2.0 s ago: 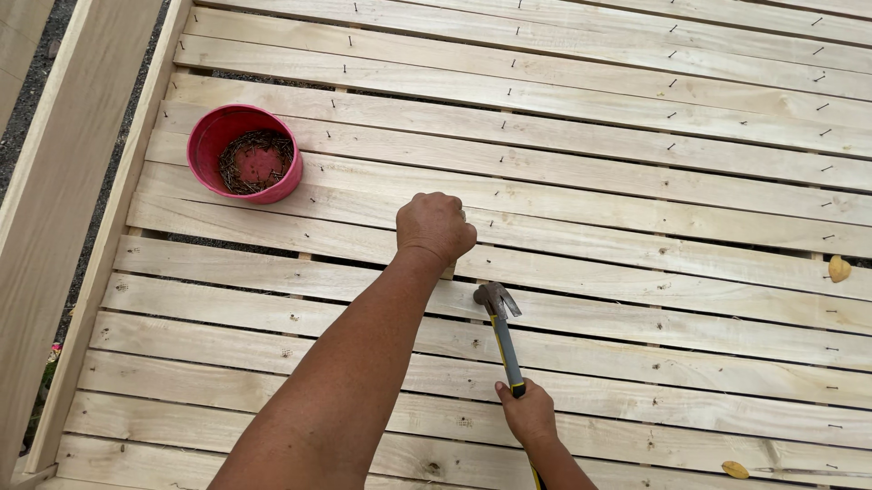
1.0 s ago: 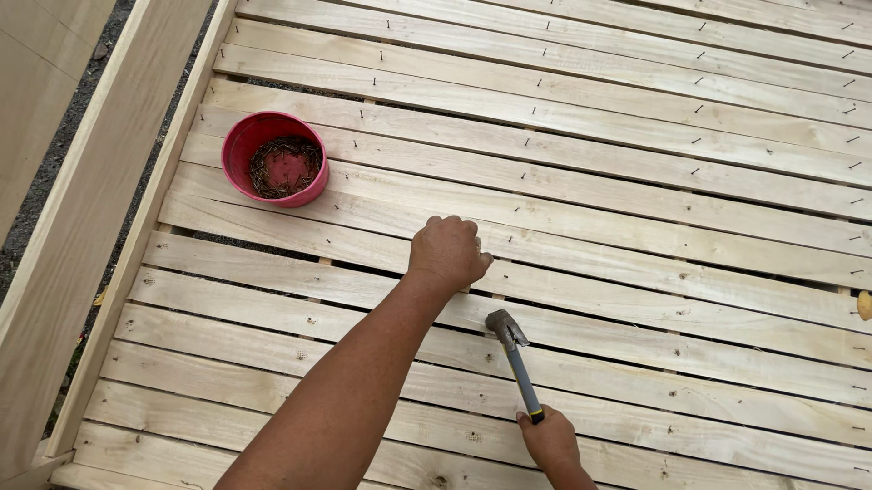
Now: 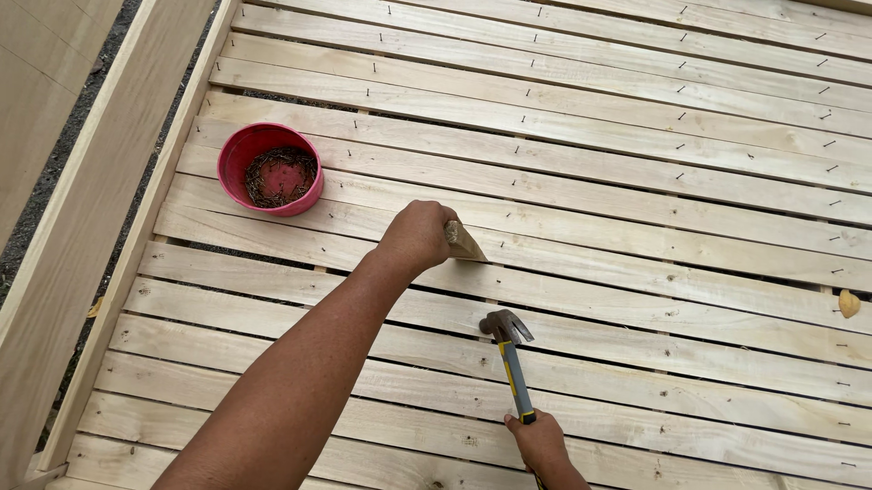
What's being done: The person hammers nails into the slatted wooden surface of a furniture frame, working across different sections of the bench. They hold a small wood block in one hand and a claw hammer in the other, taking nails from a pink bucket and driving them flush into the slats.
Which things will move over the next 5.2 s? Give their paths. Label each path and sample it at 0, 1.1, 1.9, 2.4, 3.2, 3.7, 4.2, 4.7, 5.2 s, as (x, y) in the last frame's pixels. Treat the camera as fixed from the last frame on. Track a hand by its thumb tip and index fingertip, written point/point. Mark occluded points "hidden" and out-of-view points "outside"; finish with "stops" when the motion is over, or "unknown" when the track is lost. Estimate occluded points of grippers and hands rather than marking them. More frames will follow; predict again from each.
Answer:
claw hammer with yellow and black handle: (520, 395) (502, 320) (528, 378) (511, 297) (540, 379) (534, 382) (533, 382) (530, 381) (522, 375)
small wedge-shaped wood block: (463, 244) (467, 249) (465, 243) (467, 242) (472, 246) (490, 267) (468, 273) (458, 270) (462, 266)
left hand: (440, 249)/(456, 230) (455, 252)/(457, 237) (453, 256)/(461, 234) (454, 247)/(460, 234) (458, 254)/(460, 255) (472, 268)/(472, 262) (446, 276)/(464, 258) (442, 279)/(448, 256) (447, 269)/(445, 252)
right hand: (504, 415)/(514, 429) (472, 317)/(487, 327) (506, 382)/(516, 404) (483, 300)/(493, 315) (523, 392)/(536, 406) (517, 398)/(529, 415) (514, 399)/(524, 414) (514, 393)/(521, 413) (505, 388)/(510, 402)

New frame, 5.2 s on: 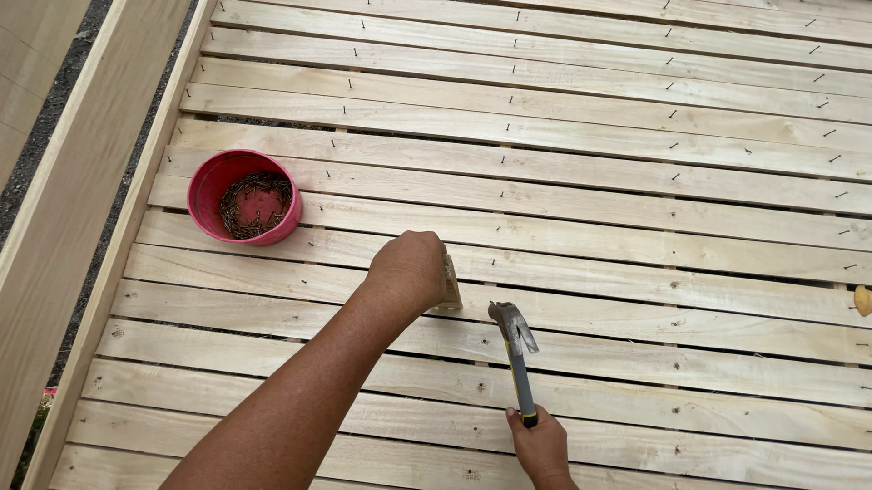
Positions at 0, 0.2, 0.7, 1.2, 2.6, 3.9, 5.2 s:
claw hammer with yellow and black handle: (523, 392) (526, 395) (550, 396) (548, 403) (525, 373) (548, 381) (528, 368)
small wedge-shaped wood block: (450, 284) (452, 281) (449, 247) (444, 270) (463, 256) (454, 263) (459, 256)
left hand: (434, 289)/(431, 270) (437, 287)/(431, 267) (430, 260)/(432, 240) (423, 286)/(433, 268) (452, 263)/(445, 266) (441, 272)/(435, 274) (450, 264)/(442, 263)
right hand: (506, 407)/(512, 422) (507, 410)/(514, 424) (525, 403)/(532, 424) (526, 414)/(531, 433) (505, 385)/(518, 405) (520, 380)/(528, 405) (514, 374)/(526, 387)

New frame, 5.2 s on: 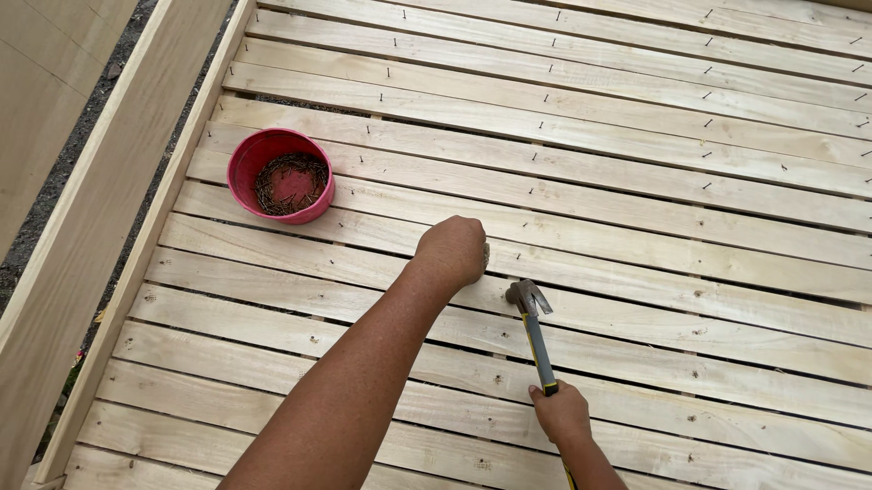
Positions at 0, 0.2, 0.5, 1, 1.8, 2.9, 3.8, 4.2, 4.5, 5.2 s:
claw hammer with yellow and black handle: (544, 370) (550, 360) (545, 367) (544, 375) (545, 377) (560, 352) (550, 337) (579, 270) (561, 343) (564, 322)
small wedge-shaped wood block: (486, 253) (488, 252) (484, 253) (474, 243) (474, 218) (488, 226) stops
left hand: (477, 260)/(469, 259) (476, 261)/(471, 259) (470, 263)/(468, 257) (460, 238)/(473, 222) (451, 221)/(466, 201) (474, 237)/(481, 217) (473, 239)/(481, 223) (473, 239)/(483, 221) (480, 239)/(481, 232) (472, 243)/(482, 228)
right hand: (529, 376)/(540, 389) (530, 368)/(542, 388) (531, 383)/(544, 398) (526, 392)/(542, 406) (525, 396)/(539, 406) (540, 359)/(549, 377) (530, 340)/(544, 359) (543, 281)/(552, 303) (538, 348)/(550, 366) (542, 324)/(554, 345)

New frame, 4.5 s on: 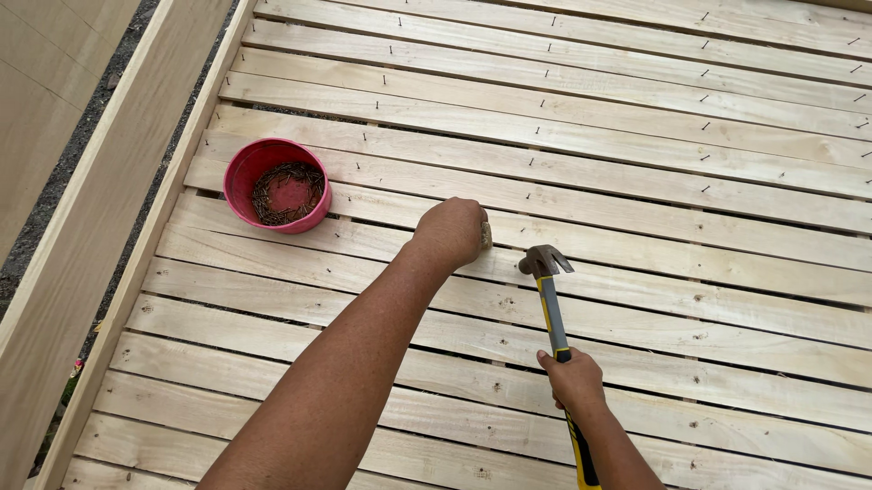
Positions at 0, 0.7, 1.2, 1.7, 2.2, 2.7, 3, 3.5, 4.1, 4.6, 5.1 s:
claw hammer with yellow and black handle: (560, 347) (564, 326) (545, 344) (543, 347) (543, 354) (544, 355) (543, 357) (555, 334) (572, 291) (557, 310) (547, 314)
small wedge-shaped wood block: (485, 231) (482, 234) (472, 228) (482, 196) (484, 195) (480, 193) (495, 194) stops
left hand: (477, 244)/(478, 237) (469, 248)/(479, 233) (450, 237)/(467, 216) (456, 198)/(475, 182) (464, 200)/(478, 180) (460, 197)/(471, 179) (481, 205)/(484, 189) (483, 199)/(485, 195) (489, 202)/(484, 204) stops
right hand: (537, 352)/(550, 371) (541, 329)/(553, 349) (529, 359)/(537, 369) (524, 367)/(532, 378) (524, 369)/(532, 382) (525, 373)/(533, 384) (524, 372)/(532, 386) (532, 337)/(542, 358) (544, 295)/(556, 312) (532, 310)/(543, 330) (526, 319)/(538, 337)

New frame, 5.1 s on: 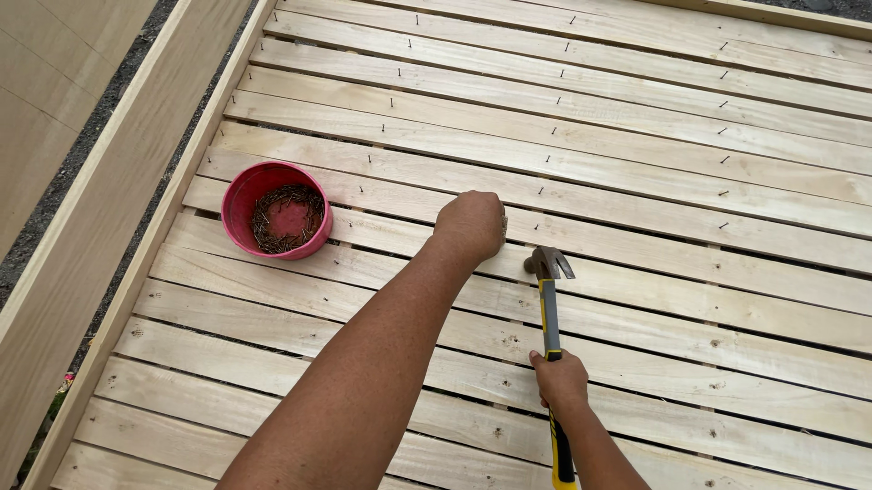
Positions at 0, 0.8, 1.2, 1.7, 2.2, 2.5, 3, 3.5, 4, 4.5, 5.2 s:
claw hammer with yellow and black handle: (552, 346) (566, 324) (558, 346) (594, 327) (637, 276) (642, 274) (610, 284) (606, 296) (689, 292) (801, 309) (817, 328)
small wedge-shaped wood block: (504, 226) (504, 231) (497, 242) (477, 226) (448, 217) (438, 210) (439, 221) (452, 223) (526, 235) (638, 244) (638, 250)
left hand: (497, 228)/(491, 232) (495, 233)/(492, 238) (480, 249)/(492, 245) (464, 234)/(467, 223) (452, 175)/(451, 172) (447, 160)/(449, 152) (451, 182)/(457, 167) (458, 184)/(466, 169) (530, 204)/(528, 186) (639, 216)/(630, 210) (654, 216)/(641, 208)
right hand: (530, 350)/(542, 371) (537, 327)/(544, 347) (532, 355)/(547, 371) (566, 340)/(593, 368) (597, 290)/(628, 325) (600, 290)/(633, 328) (572, 299)/(597, 335) (571, 314)/(593, 346) (652, 309)/(689, 342) (747, 321)/(792, 357) (763, 331)/(800, 370)

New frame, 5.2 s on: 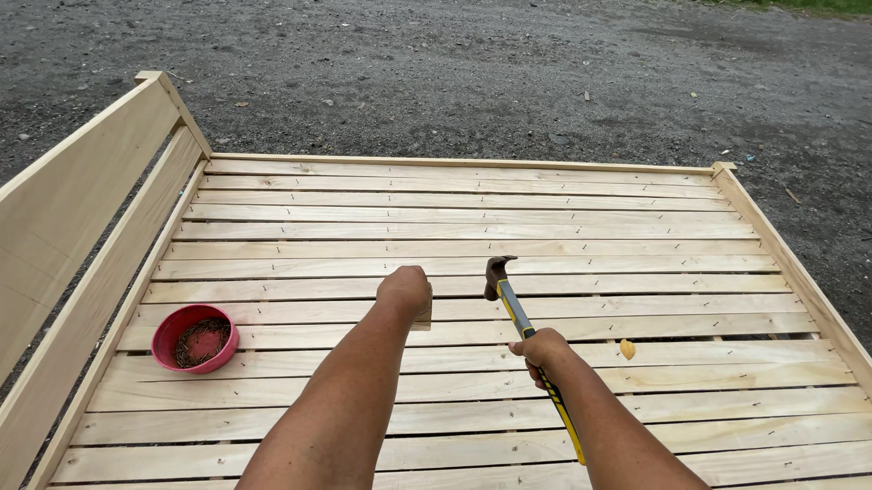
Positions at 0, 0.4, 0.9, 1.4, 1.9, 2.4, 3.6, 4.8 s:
claw hammer with yellow and black handle: (529, 333) (525, 331) (523, 311) (519, 298) (534, 303) (536, 309) (514, 309) (519, 310)
small wedge-shaped wood block: (424, 312) (421, 319) (419, 303) (440, 291) (468, 276) (474, 279) (469, 268) hidden
left hand: (423, 291)/(421, 288) (421, 300)/(416, 297) (411, 288)/(409, 280) (432, 286)/(432, 279) (462, 282)/(464, 277) (471, 278)/(470, 284) (465, 272)/(461, 272) (483, 268)/(477, 272)
right hand: (509, 343)/(527, 360) (507, 345)/(523, 361) (506, 326)/(527, 338) (502, 310)/(522, 321) (514, 309)/(533, 320) (518, 313)/(535, 323) (498, 310)/(507, 319) (505, 313)/(518, 323)

